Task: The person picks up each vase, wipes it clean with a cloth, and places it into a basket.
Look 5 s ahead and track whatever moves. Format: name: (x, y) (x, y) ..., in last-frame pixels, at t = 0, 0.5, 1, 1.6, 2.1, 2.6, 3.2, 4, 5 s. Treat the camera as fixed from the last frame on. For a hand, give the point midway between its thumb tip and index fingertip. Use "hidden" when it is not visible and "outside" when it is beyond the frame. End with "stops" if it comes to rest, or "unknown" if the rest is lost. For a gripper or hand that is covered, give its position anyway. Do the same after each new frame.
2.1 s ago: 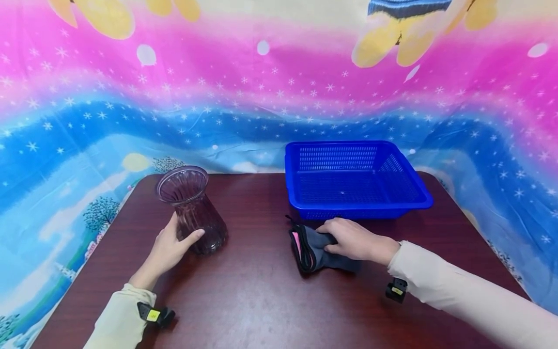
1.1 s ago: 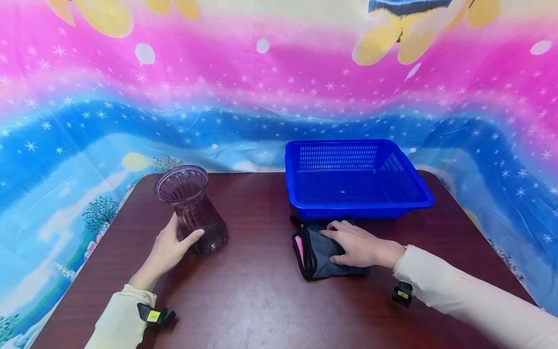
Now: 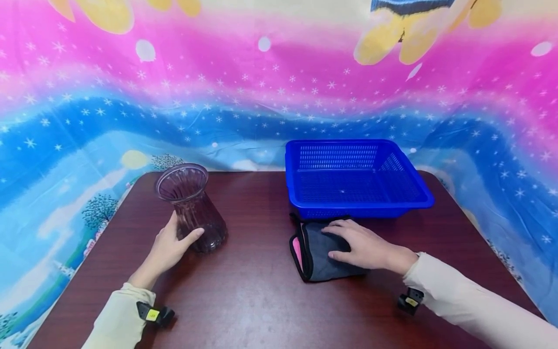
purple ribbed glass vase: (194, 208) (194, 208) (194, 209) (194, 209) (194, 208) (193, 208) (196, 209) (199, 195) (214, 176)
left hand: (196, 216) (195, 215) (195, 216) (195, 215) (194, 214) (199, 217) (203, 219) (206, 205) (221, 186)
right hand: (329, 242) (341, 217) (351, 204) (353, 204) stops

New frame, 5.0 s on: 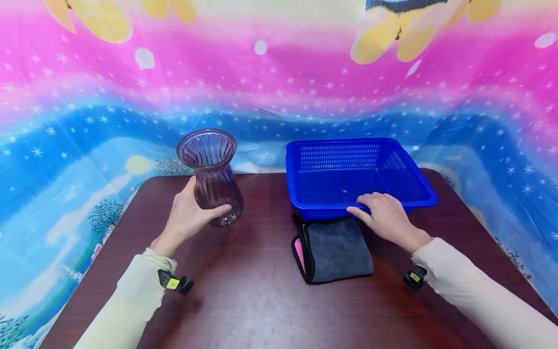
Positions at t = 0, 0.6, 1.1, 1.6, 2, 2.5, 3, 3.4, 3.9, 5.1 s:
purple ribbed glass vase: (214, 179) (234, 164) (249, 155) (265, 145) (278, 138) (300, 131) (325, 133) (340, 135) (352, 141) (355, 162)
left hand: (221, 189) (239, 176) (252, 166) (266, 158) (276, 151) (293, 146) (313, 149) (326, 151) (335, 154) (339, 170)

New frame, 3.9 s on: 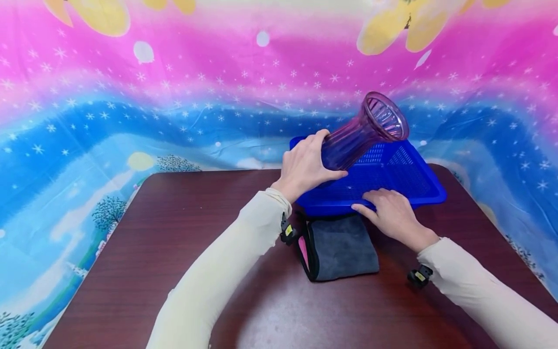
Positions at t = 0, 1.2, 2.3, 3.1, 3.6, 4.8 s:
purple ribbed glass vase: (357, 137) (360, 158) (359, 174) (357, 181) (357, 183) (353, 183)
left hand: (340, 151) (344, 167) (345, 181) (345, 185) (347, 184) (343, 180)

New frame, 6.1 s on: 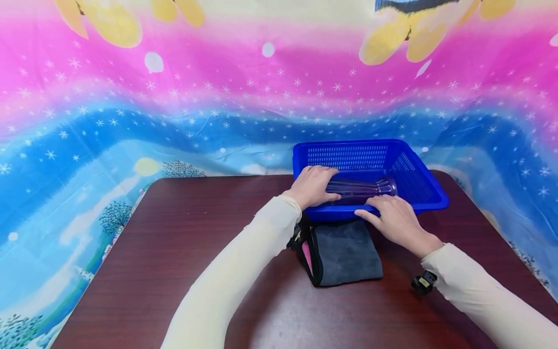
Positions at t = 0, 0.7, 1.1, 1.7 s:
left hand: (343, 183) (328, 180) (317, 181) unknown

